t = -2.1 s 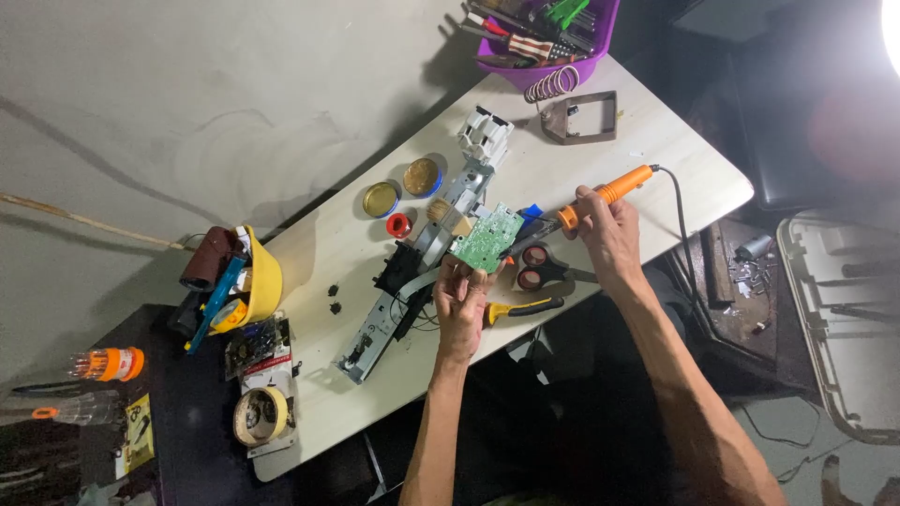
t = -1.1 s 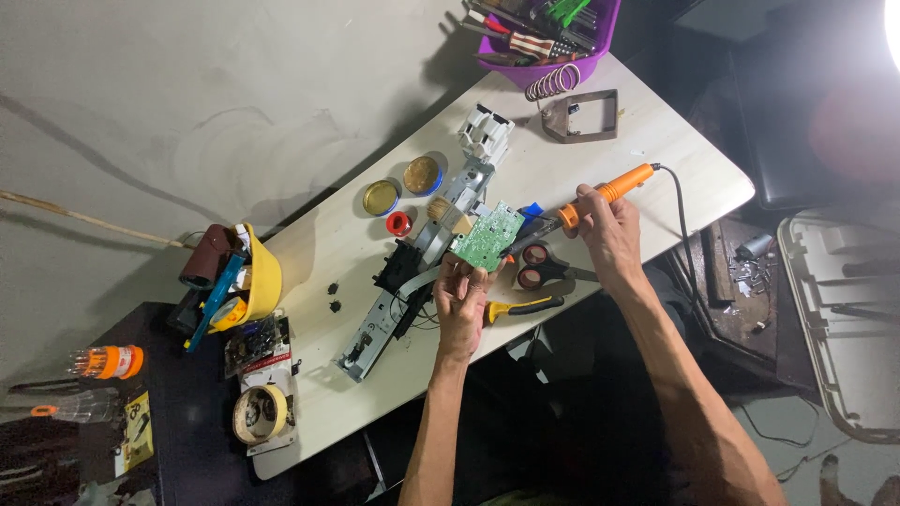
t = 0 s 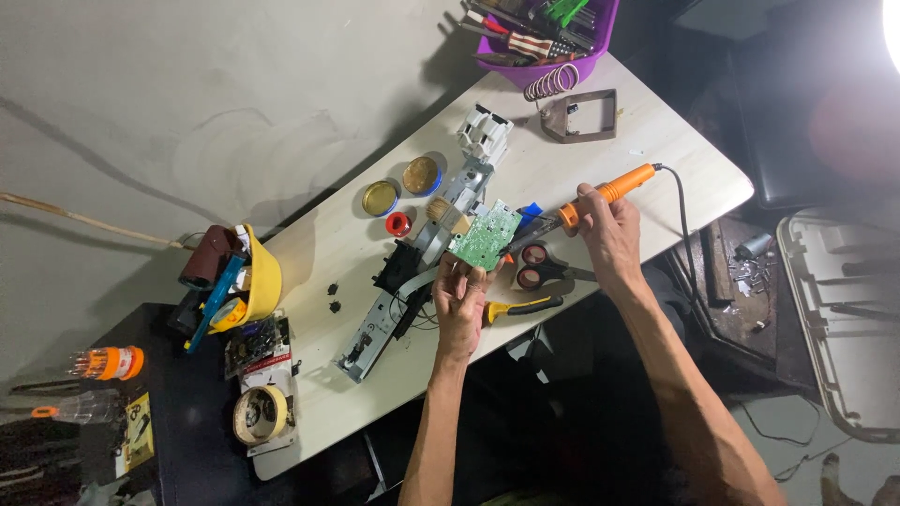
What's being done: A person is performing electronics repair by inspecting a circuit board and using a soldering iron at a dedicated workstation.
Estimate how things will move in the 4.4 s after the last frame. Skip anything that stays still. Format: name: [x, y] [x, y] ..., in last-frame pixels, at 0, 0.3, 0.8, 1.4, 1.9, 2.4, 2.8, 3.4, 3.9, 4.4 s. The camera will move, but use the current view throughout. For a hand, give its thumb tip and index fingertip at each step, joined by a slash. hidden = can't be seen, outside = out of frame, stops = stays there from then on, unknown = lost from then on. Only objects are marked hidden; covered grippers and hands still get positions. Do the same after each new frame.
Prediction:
orange soldering iron: [588, 204] [586, 203] [586, 204] [585, 204] [585, 205] [612, 257] [562, 334] [555, 329] [556, 322] [558, 332]
right hand: [578, 186]/[575, 222] [577, 185]/[573, 220] [581, 185]/[575, 216] [579, 187]/[575, 217] [579, 187]/[571, 209] [603, 249]/[606, 243] [553, 334]/[549, 321] [548, 333]/[542, 322] [544, 325]/[538, 319] [546, 333]/[541, 324]

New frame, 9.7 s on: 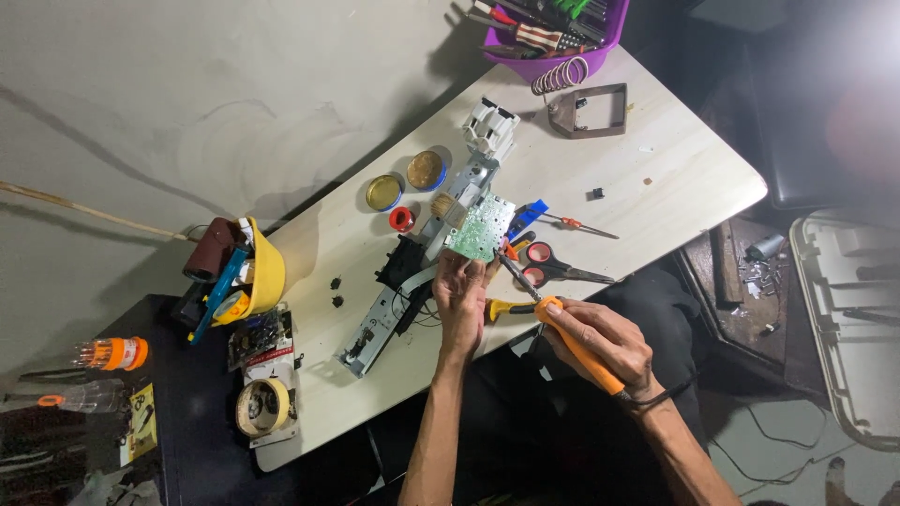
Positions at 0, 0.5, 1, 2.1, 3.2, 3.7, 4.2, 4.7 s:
orange soldering iron: [560, 322] [576, 320] [613, 287] [632, 294] [627, 290] [627, 288] [645, 281] [621, 195]
green circuit board: [481, 228] [483, 230] [506, 247] [520, 224] [515, 227] [516, 227] [498, 242] [479, 268]
left hand: [480, 260]/[472, 237] [480, 264]/[475, 243] [490, 280]/[490, 261] [506, 256]/[505, 236] [511, 251]/[505, 225] [508, 252]/[505, 226] [482, 275]/[479, 250] [461, 305]/[462, 286]
right hand: [548, 328]/[545, 312] [565, 331]/[565, 308] [582, 291]/[587, 270] [628, 289]/[630, 277] [623, 283]/[630, 274] [623, 280]/[627, 276] [652, 278]/[646, 268] [608, 182]/[616, 184]

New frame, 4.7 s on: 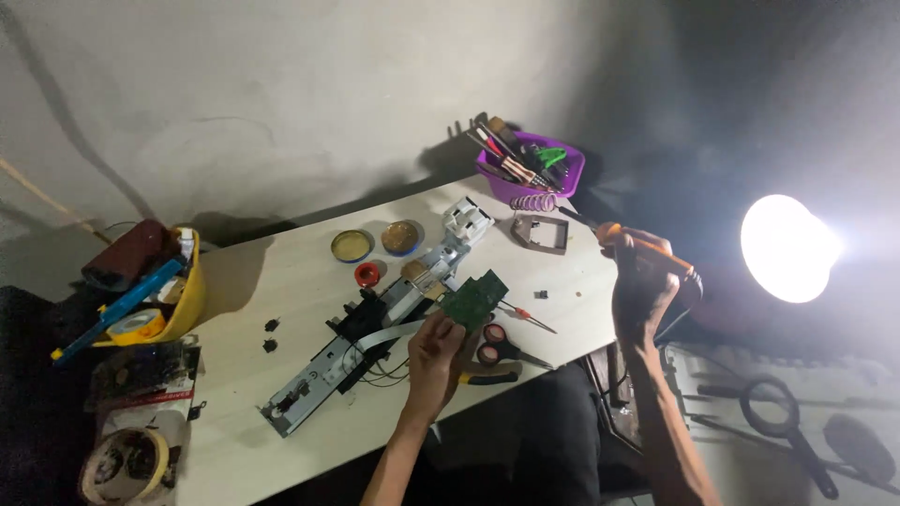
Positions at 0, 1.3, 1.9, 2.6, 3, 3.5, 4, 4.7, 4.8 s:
orange soldering iron: [626, 240] [617, 109] [602, 95] [613, 89] [612, 97] [614, 98] [601, 110] [612, 145] [612, 145]
green circuit board: [474, 299] [463, 255] [413, 268] [419, 260] [426, 258] [427, 254] [432, 252] [427, 253] [424, 251]
left hand: [455, 334]/[455, 315] [454, 286]/[450, 261] [404, 298]/[421, 285] [415, 298]/[420, 284] [416, 295]/[423, 277] [415, 289]/[432, 266] [418, 288]/[436, 262] [417, 287]/[424, 271] [415, 287]/[421, 273]
right hand: [618, 228]/[620, 231] [607, 98]/[600, 123] [597, 81]/[600, 103] [611, 73]/[610, 94] [609, 84]/[605, 103] [615, 82]/[608, 109] [603, 95]/[602, 139] [533, 243]/[530, 224] [531, 247]/[530, 241]

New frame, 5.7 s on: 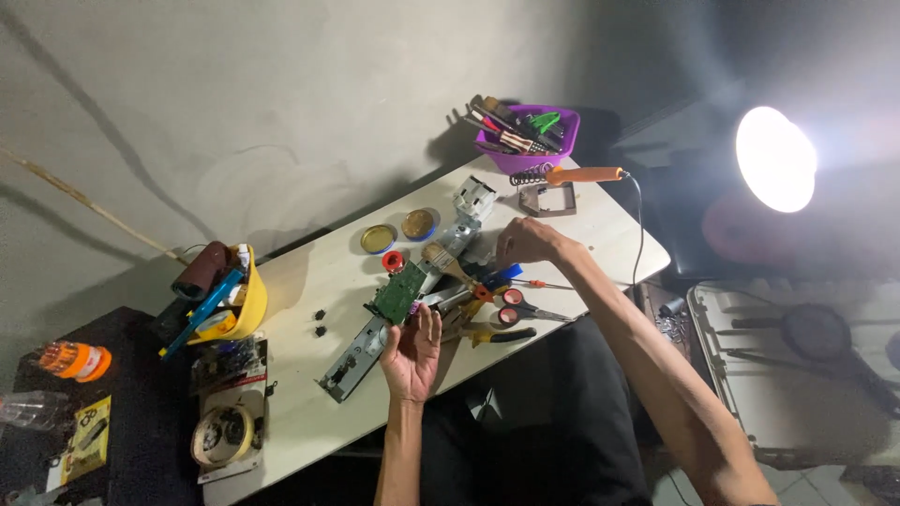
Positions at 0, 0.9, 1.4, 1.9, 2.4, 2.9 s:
flat gray metal blade: hidden [483, 267] [540, 240] [563, 236] [585, 266] [591, 300]
right hand: [496, 272]/[496, 258] [492, 266]/[487, 253] [548, 237]/[550, 221] [592, 245]/[578, 241] [617, 307]/[602, 280] [617, 314]/[613, 306]

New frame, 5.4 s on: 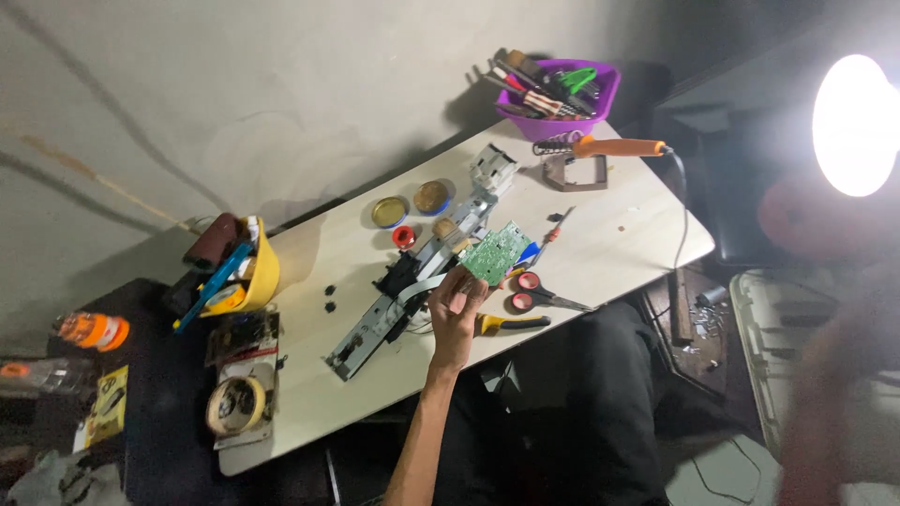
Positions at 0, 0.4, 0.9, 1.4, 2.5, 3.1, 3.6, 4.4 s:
green circuit board: [495, 254] [533, 231] [525, 230] [522, 236] [523, 233] [535, 228] stops
flat gray metal blade: hidden [607, 270] [545, 258] [553, 251] stops
left hand: [487, 284]/[488, 268] [517, 260]/[514, 237] [514, 257]/[510, 239] [505, 266]/[502, 252] [514, 268]/[507, 256] [531, 260]/[523, 247] [532, 258]/[525, 243] [530, 255]/[522, 238]
right hand: [871, 297]/[874, 290] [585, 283]/[598, 291] [561, 264]/[557, 258] [564, 256]/[561, 248] [552, 258]/[553, 247] [555, 253]/[552, 252] stops

